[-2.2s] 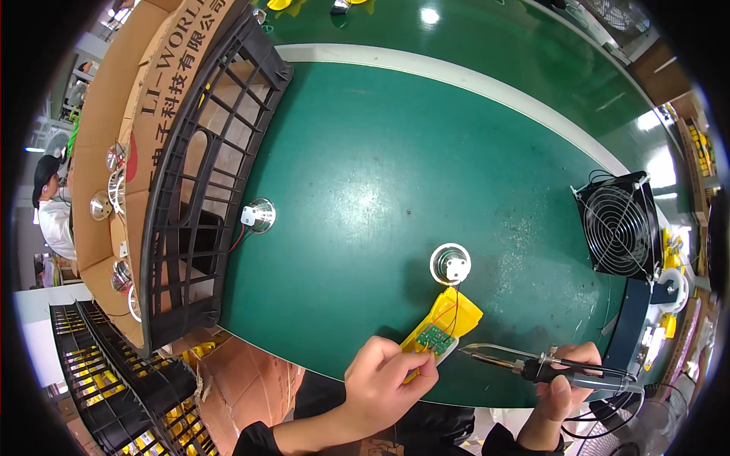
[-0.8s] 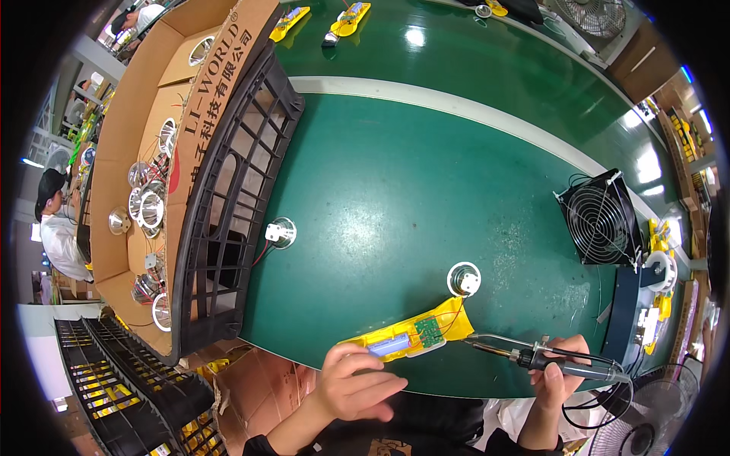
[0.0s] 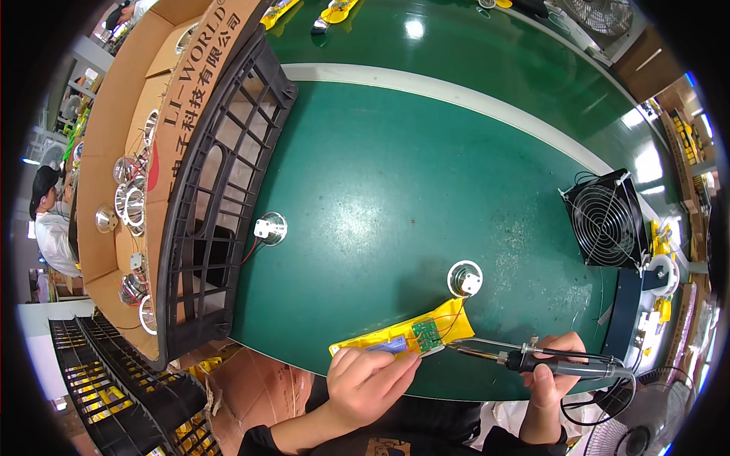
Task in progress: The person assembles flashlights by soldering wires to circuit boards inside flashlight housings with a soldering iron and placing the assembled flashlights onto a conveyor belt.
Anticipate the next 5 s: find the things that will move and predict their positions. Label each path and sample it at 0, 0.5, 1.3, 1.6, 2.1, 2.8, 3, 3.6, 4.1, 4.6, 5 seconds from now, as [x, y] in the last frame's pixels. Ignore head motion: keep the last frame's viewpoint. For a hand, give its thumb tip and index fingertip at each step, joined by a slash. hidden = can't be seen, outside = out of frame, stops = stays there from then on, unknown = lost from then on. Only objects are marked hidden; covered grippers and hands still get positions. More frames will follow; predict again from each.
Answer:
soldering iron: [532, 361] [522, 360] [518, 359] [516, 361] [524, 360] [542, 369] [539, 374] [522, 370] hidden hidden hidden
yellow flashlight housing: [406, 336] [407, 339] [407, 337] [405, 338] [407, 338] [413, 337] [407, 337] [435, 19] [427, 20] [411, 12] [411, 12]
silver reflector with wires: [464, 279] [464, 279] [464, 279] [464, 279] [464, 279] [464, 279] [464, 279] [476, 27] [439, 5] outside outside
left hand: [409, 364]/[410, 356] [408, 361]/[411, 356] [412, 361]/[411, 353] [411, 361]/[410, 353] [412, 361]/[410, 354] [397, 373]/[391, 354] [384, 361]/[375, 331] [423, 41]/[397, 25] [427, 41]/[401, 28] [436, 267]/[426, 242] [339, 310]/[340, 287]
right hand: [539, 366]/[542, 351] [530, 362]/[532, 348] [527, 363]/[529, 349] [526, 364]/[529, 350] [535, 365]/[537, 350] [552, 374]/[553, 357] [548, 380]/[549, 365] [520, 369]/[522, 365] [529, 365]/[528, 364] [534, 350]/[529, 346] [550, 335]/[550, 328]

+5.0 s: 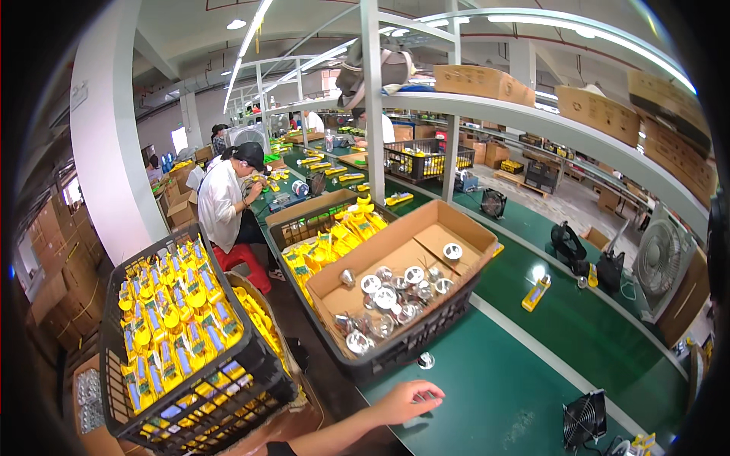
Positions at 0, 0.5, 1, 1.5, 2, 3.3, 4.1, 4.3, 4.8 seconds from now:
soldering iron: hidden hidden hidden hidden [494, 407] [534, 424] outside outside outside
yellow flashlight housing: hidden hidden hidden hidden hidden [270, 251] [481, 424] [467, 427] [468, 428]
left hand: [438, 403]/[442, 396] [434, 409]/[433, 405] [410, 412]/[410, 408] [215, 259]/[208, 263] [209, 278]/[196, 273] [280, 244]/[269, 239] [471, 431]/[481, 433] [453, 435]/[464, 440] [414, 372]/[412, 365]
right hand: outside [529, 411]/[530, 406] [524, 410]/[524, 408] [509, 414]/[507, 415] [513, 415]/[510, 418] [533, 417]/[531, 417] outside outside outside

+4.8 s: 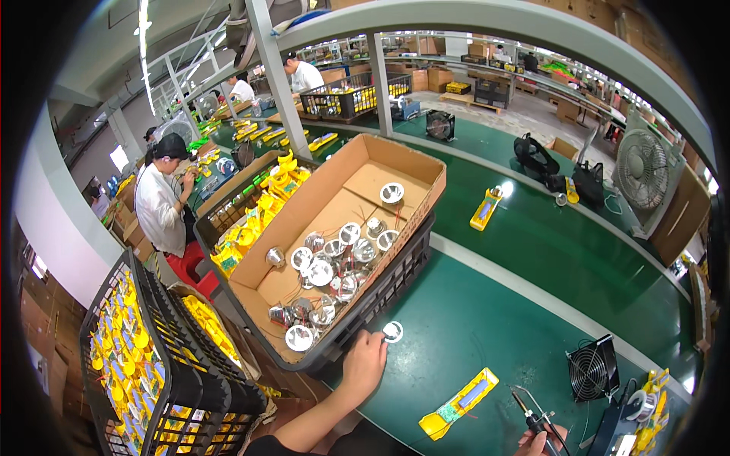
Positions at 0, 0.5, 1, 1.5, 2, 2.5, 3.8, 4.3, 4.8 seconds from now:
soldering iron: [536, 427] [533, 422] [532, 439] [521, 447] [512, 416] [510, 412] [507, 411] [514, 414] [538, 430]
silver reflector with wires: [392, 332] [394, 369] [385, 399] [399, 427] [411, 434] [414, 437] [413, 438] [411, 440] [409, 433]
left hand: [386, 345]/[382, 337] [385, 367]/[383, 367] [377, 386]/[372, 386] [421, 422]/[419, 423] [425, 427]/[424, 429] [427, 429]/[425, 431] [426, 428]/[423, 432] [426, 428]/[424, 432] [410, 433]/[404, 408]
right hand: [543, 430]/[545, 425] [542, 430]/[544, 425] [539, 442]/[541, 436] [534, 447]/[538, 442] [509, 414]/[515, 411] [510, 410]/[517, 407] [509, 410]/[512, 406] [518, 412]/[524, 408] [547, 430]/[553, 423]

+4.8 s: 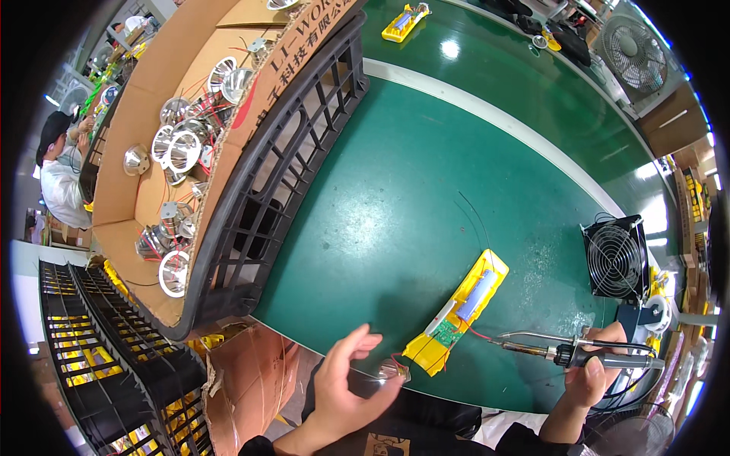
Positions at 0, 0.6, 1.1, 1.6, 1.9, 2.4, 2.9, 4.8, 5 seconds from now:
soldering iron: [576, 357] [551, 362] [530, 347] [527, 346] [527, 348] [555, 352] [591, 368] [516, 309] [527, 329]
yellow flashlight housing: [459, 312] [459, 312] [459, 312] [459, 312] [459, 312] [459, 312] [465, 309] [477, 33] [477, 33]
silver reflector with wires: [391, 373] [398, 379] [410, 373] [412, 371] [411, 370] [414, 368] hidden [460, 44] [460, 44]
left hand: [393, 370]/[375, 336] [422, 360]/[419, 355] [426, 361]/[427, 358] [427, 359]/[428, 355] [427, 359]/[426, 356] [430, 357]/[428, 354] [447, 343]/[427, 313] [82, 334]/[75, 339] [68, 321]/[65, 328]
right hand: [593, 362]/[590, 342] [557, 367]/[564, 351] [532, 351]/[538, 338] [527, 352]/[534, 339] [527, 353]/[536, 339] [560, 359]/[568, 344] [594, 370]/[596, 352] [528, 323]/[530, 317] [527, 331]/[531, 326]

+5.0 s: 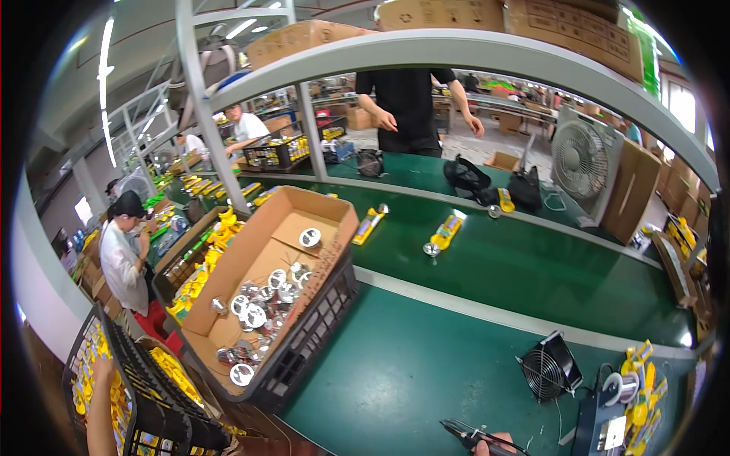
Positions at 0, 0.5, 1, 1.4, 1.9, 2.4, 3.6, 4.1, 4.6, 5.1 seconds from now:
soldering iron: [479, 439] [482, 444] [481, 442] [492, 432] [476, 415] hidden [488, 422] [489, 421] [510, 405] [495, 422]
yellow flashlight housing: hidden hidden [95, 343] [398, 398] stops
bunch of silver reflectors: hidden hidden hidden hidden hidden [301, 289] [354, 362] [358, 343] [337, 372] [337, 372]
left hand: [108, 360]/[100, 361] [102, 343]/[94, 339] [96, 367]/[80, 348] [402, 419]/[386, 394] [295, 287]/[280, 267] [308, 303]/[299, 279] [366, 371]/[356, 351] [358, 343]/[354, 318] [369, 425]/[368, 402] [351, 438]/[341, 417]
right hand: [478, 440]/[484, 437] [480, 441]/[485, 439] [480, 446]/[482, 444] [503, 442]/[502, 439] [505, 429]/[502, 430] [497, 426]/[498, 424] [500, 429]/[500, 430] [502, 436]/[508, 433] [514, 403]/[524, 396] [496, 421]/[503, 414]

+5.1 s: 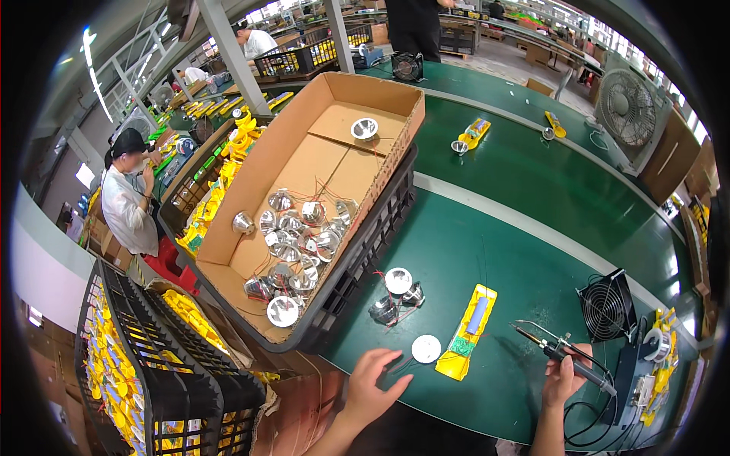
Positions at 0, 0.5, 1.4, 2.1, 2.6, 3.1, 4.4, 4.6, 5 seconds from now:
soldering iron: [563, 358] [564, 360] [555, 382] [520, 384] [516, 381] [519, 384] [526, 389] [523, 387] [520, 385]
silver reflector with wires: [425, 349] [424, 351] [428, 377] [428, 386] stops
left hand: [410, 376]/[401, 351] [409, 362]/[406, 360] [449, 367]/[444, 366] [448, 376]/[444, 374] stops
right hand: [567, 357]/[569, 349] [569, 360]/[570, 351] [561, 385]/[564, 373] [517, 389]/[530, 381] [512, 388]/[524, 377] [516, 392]/[528, 381] [520, 397]/[534, 384] [518, 395]/[531, 383] [515, 393]/[528, 381]

